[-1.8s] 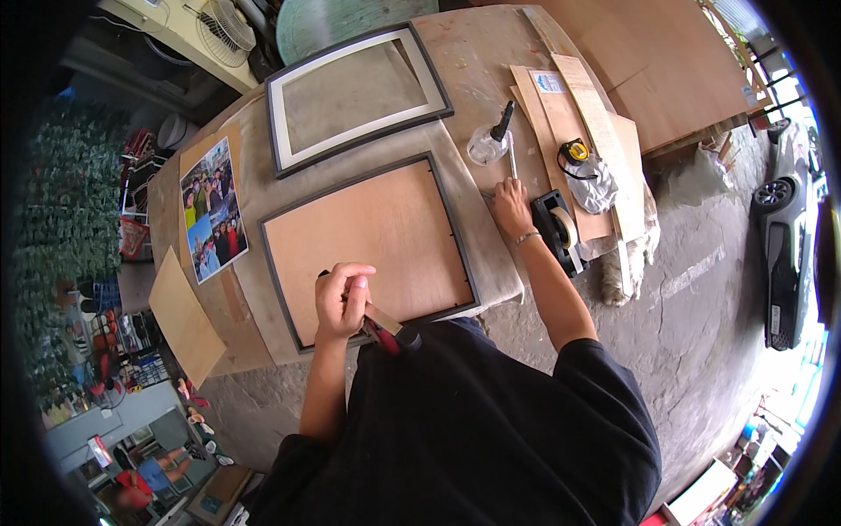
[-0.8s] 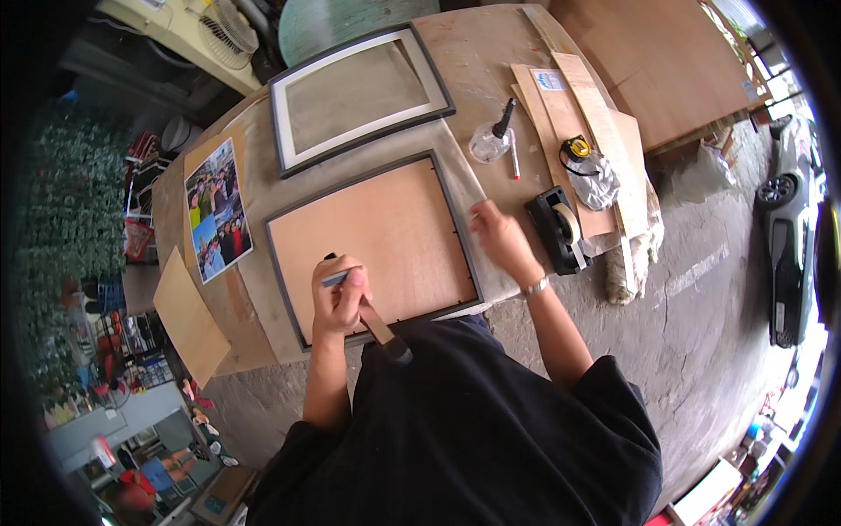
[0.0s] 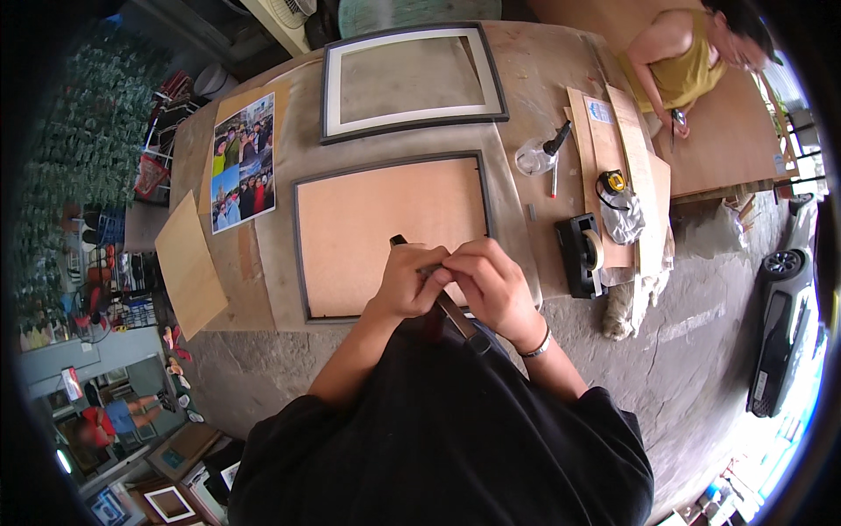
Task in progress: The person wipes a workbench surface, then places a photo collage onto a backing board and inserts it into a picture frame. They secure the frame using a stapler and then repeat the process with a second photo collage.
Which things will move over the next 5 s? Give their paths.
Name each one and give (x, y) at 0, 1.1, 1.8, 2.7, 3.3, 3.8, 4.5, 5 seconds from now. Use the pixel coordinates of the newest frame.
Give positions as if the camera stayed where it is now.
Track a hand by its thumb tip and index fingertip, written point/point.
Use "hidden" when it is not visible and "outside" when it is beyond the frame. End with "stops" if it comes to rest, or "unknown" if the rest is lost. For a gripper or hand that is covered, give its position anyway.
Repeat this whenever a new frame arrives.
red framing stapler: (436, 296) (366, 308) (346, 295) (369, 343) (414, 297) (483, 197) (483, 237) (446, 197)
left hand: (456, 274)/(447, 274) (416, 373)/(392, 346) (359, 369)/(338, 335) (364, 366)/(371, 324) (424, 276)/(412, 263) (459, 176)/(455, 166) (458, 179)/(454, 168) (417, 180)/(414, 171)
right hand: (458, 270)/(457, 260) (359, 289)/(355, 279) (391, 332)/(397, 318) (385, 350)/(400, 331) (401, 325)/(408, 304) (481, 204)/(488, 215) (473, 244)/(478, 247) (444, 202)/(447, 214)

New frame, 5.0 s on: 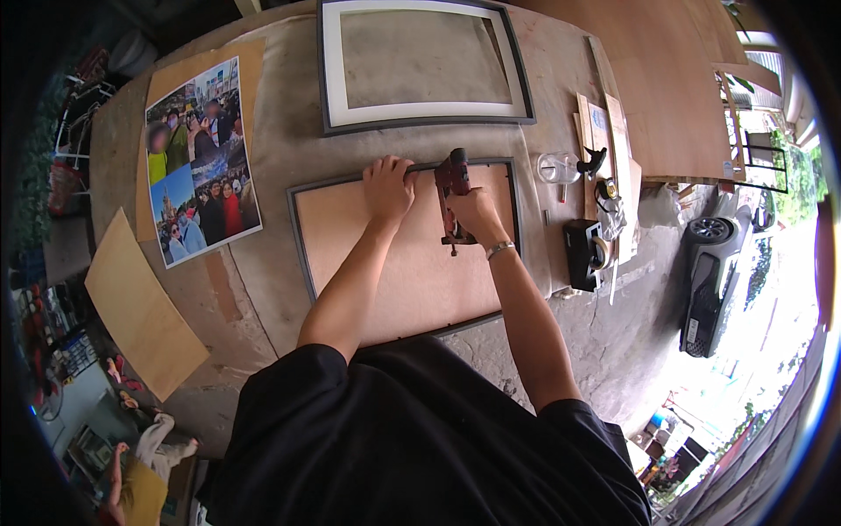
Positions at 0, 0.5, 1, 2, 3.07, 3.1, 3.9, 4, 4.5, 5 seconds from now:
red framing stapler: (453, 193) (425, 232) (410, 186) (366, 235) (288, 373) (288, 373) (386, 355) (387, 330) (373, 206) (369, 213)
left hand: (414, 172)/(411, 162) (384, 175)/(383, 162) (384, 168)/(383, 157) (320, 201)/(326, 192) (228, 344)/(259, 346) (228, 345)/(260, 347) (321, 330)/(357, 326) (330, 308)/(361, 303) (346, 228)/(320, 212) unknown
right hand: (453, 200)/(455, 212) (421, 236)/(425, 241) (406, 191)/(412, 205) (355, 243)/(365, 252) (368, 348)/(372, 342) (368, 344)/(372, 338) (430, 380)/(404, 345) (417, 354)/(395, 321) (403, 212)/(395, 205) (399, 221)/(404, 210)

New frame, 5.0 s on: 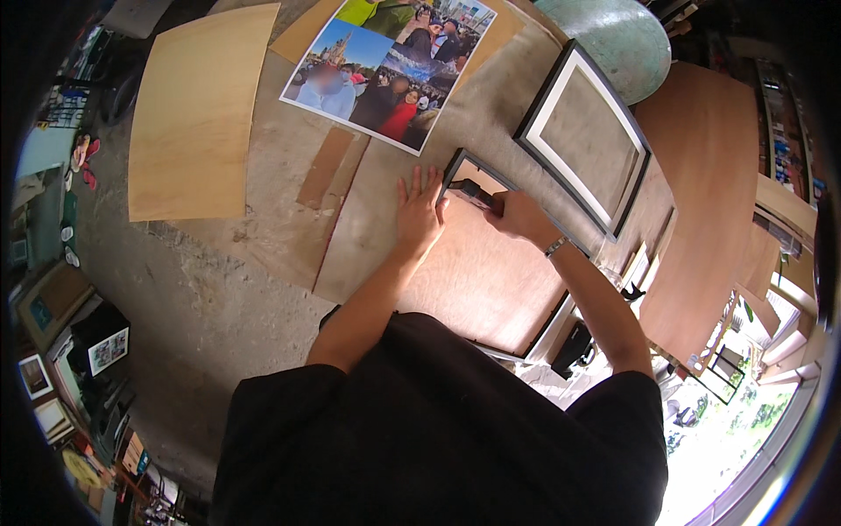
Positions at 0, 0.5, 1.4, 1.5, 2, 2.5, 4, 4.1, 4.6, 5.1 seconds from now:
red framing stapler: (473, 195) (445, 256) (409, 310) (406, 308) (341, 227) (270, 220) stops
black picture frame with collage and backing board: (497, 263) (497, 263) (497, 263) (497, 263) (497, 263) (484, 250) (518, 210) (514, 227) (358, 331) (221, 452)
right hand: (489, 219)/(495, 214) (462, 275)/(463, 264) (421, 330)/(425, 320) (419, 329)/(425, 320) (342, 261)/(342, 227) (504, 253)/(518, 253) (584, 249)/(587, 238) (584, 253)/(590, 234) (535, 290)/(534, 209) (196, 468)/(154, 449)

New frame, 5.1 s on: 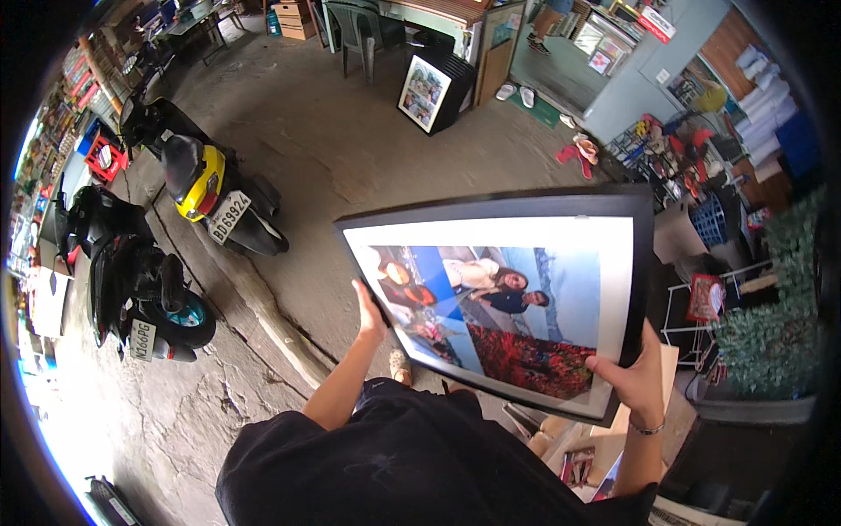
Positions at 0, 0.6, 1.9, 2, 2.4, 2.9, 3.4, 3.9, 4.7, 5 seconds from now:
black picture frame with collage and backing board: (480, 309) (502, 200) (424, 108) (423, 104) (426, 100) (427, 103) (418, 64) (418, 64) hidden hidden
left hand: (352, 278)/(385, 270) (339, 350)/(336, 349) (371, 196)/(376, 207) (371, 173)/(375, 187) (358, 122)/(364, 135) (350, 132)/(354, 145) (320, 187)/(325, 200) (326, 144)/(322, 147) (531, 205)/(531, 211) (525, 270)/(519, 275)
right hand: (590, 356)/(611, 307) (523, 191)/(526, 177) (439, 109)/(444, 102) (439, 106)/(444, 99) (443, 102)/(449, 95) (445, 105)/(455, 99) (394, 94)/(399, 92) (438, 141)/(441, 149) (596, 35)/(611, 39) (699, 98)/(694, 103)

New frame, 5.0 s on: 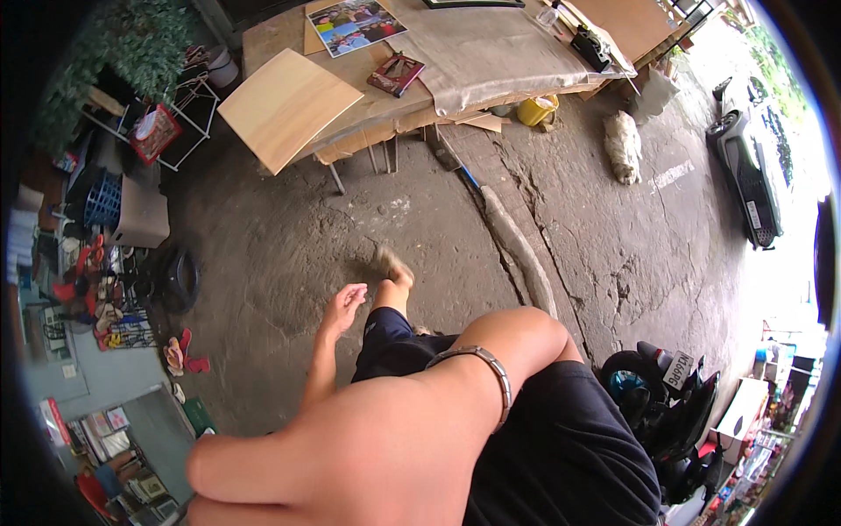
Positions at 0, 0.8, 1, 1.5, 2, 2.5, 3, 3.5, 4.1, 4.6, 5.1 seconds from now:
photo collage print: (356, 25) (360, 4) (370, 15) (351, 38) outside (518, 58) (488, 82) (508, 76) (481, 75) stops
small piece of masking tape: hidden hidden hidden hidden hidden hidden (604, 97) (546, 89) (543, 91) (523, 86) (524, 87)
left hand: (362, 290)/(365, 286) (328, 86)/(316, 92) (334, 89)/(321, 96) (298, 85)/(297, 86) outside (450, 110)/(452, 93) (424, 106)/(406, 98) (416, 119)/(412, 122) (464, 91)/(453, 79) (527, 82)/(519, 67) unknown
right hand: outside (477, 132)/(477, 132) (516, 150)/(518, 152) (526, 115)/(527, 119) (618, 106)/(618, 111) (602, 90)/(599, 94) (607, 101)/(608, 98) (539, 96)/(552, 82) (544, 85)/(544, 85) (528, 76)/(528, 80) (529, 75)/(530, 81)

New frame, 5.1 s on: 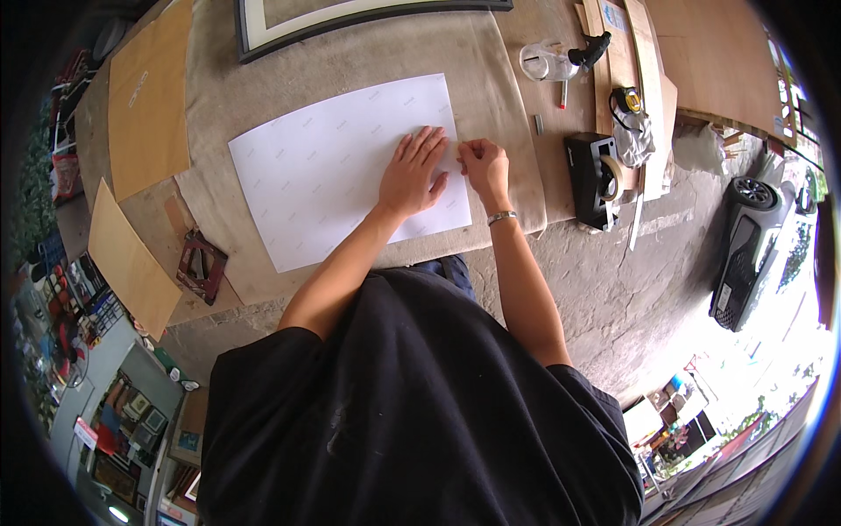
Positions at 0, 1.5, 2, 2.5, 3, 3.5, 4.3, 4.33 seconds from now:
photo collage print: (351, 171) (354, 164) (201, 144) (302, 168) (331, 189) stops
small piece of masking tape: (455, 147) (241, 231) stops
small piece of masking tape: hidden hidden hidden (599, 212) (496, 183) (437, 140) (440, 151) (440, 151)
right hand: (462, 145)/(463, 150) (597, 228)/(589, 232) (580, 189)/(573, 186) (593, 214)/(594, 212) (498, 175)/(497, 173) (440, 135)/(442, 137) (455, 180)/(470, 182) (455, 188)/(469, 189)

